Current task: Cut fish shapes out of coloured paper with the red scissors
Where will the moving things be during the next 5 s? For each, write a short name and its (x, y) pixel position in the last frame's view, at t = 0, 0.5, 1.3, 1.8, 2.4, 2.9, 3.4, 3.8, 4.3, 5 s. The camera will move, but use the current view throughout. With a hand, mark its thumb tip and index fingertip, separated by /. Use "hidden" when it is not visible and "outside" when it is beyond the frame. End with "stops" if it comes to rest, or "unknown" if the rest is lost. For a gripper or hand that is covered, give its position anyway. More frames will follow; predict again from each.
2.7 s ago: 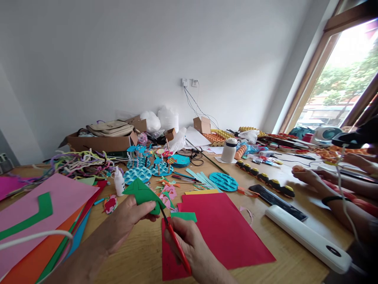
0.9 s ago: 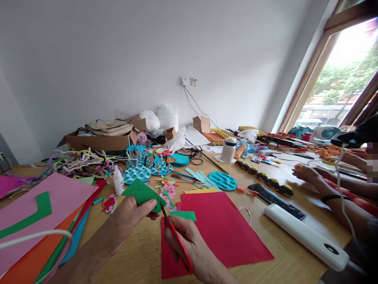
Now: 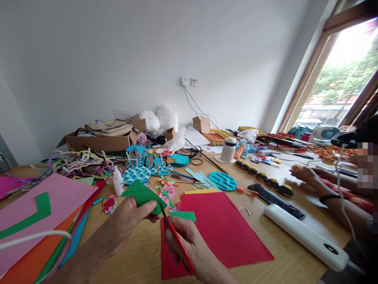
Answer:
left hand: (157, 201)/(161, 213) (157, 202)/(159, 214) (157, 199)/(157, 210) (160, 200)/(159, 211) (161, 202)/(159, 210) (162, 201)/(160, 210) (159, 204)/(157, 217) (158, 205)/(156, 220) (157, 203)/(152, 213) (156, 207)/(153, 218)

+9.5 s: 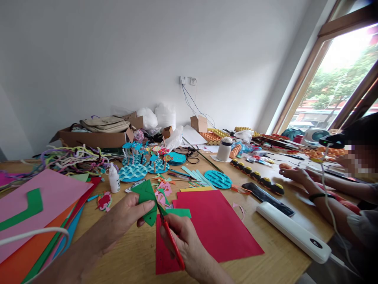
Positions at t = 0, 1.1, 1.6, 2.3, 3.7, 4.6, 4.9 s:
green paper fish: (147, 199) (150, 199) (147, 201) (147, 202) (147, 204) (147, 207) (147, 208)

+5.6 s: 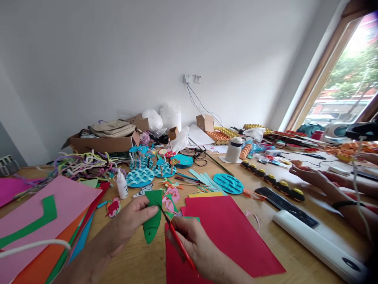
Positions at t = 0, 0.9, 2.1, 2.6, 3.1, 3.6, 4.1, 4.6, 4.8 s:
red scissors: (174, 234) (172, 205) (166, 196) (165, 197) (166, 198) (165, 198) (165, 199) (167, 197) (170, 201)
green paper fish: (152, 215) (152, 188) (149, 182) (148, 183) (149, 185) (149, 185) (149, 186) (155, 184) (162, 183)
left hand: (163, 206)/(159, 215) (162, 181)/(159, 188) (154, 173)/(155, 179) (154, 176)/(151, 182) (155, 176)/(153, 183) (155, 175)/(153, 183) (154, 172)/(154, 177) (158, 172)/(156, 173) (160, 175)/(157, 177)
right hand: (167, 231)/(179, 243) (166, 202)/(177, 211) (160, 194)/(170, 201) (159, 195)/(169, 203) (159, 196)/(171, 202) (159, 196)/(169, 203) (159, 197)/(170, 204) (158, 190)/(161, 205) (160, 188)/(160, 205)

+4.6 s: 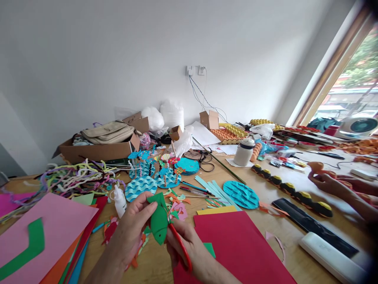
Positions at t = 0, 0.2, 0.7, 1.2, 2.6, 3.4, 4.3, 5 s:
red scissors: (175, 235) (179, 242) (173, 242) (174, 241) (175, 241) (176, 245) (178, 250) (179, 254)
green paper fish: (158, 219) (168, 217) (168, 216) (169, 216) (171, 216) (172, 220) (171, 222) (171, 227)
left hand: (161, 201)/(158, 201) (164, 205)/(160, 206) (161, 207)/(157, 215) (161, 208)/(158, 219) (162, 208)/(160, 217) (162, 208)/(158, 219) (162, 209)/(157, 220) (161, 211)/(158, 222)
right hand: (162, 227)/(166, 244) (165, 225)/(166, 245) (167, 229)/(162, 250) (166, 229)/(165, 246) (166, 229)/(167, 247) (165, 229)/(169, 247) (165, 230)/(169, 247) (164, 235)/(166, 244)

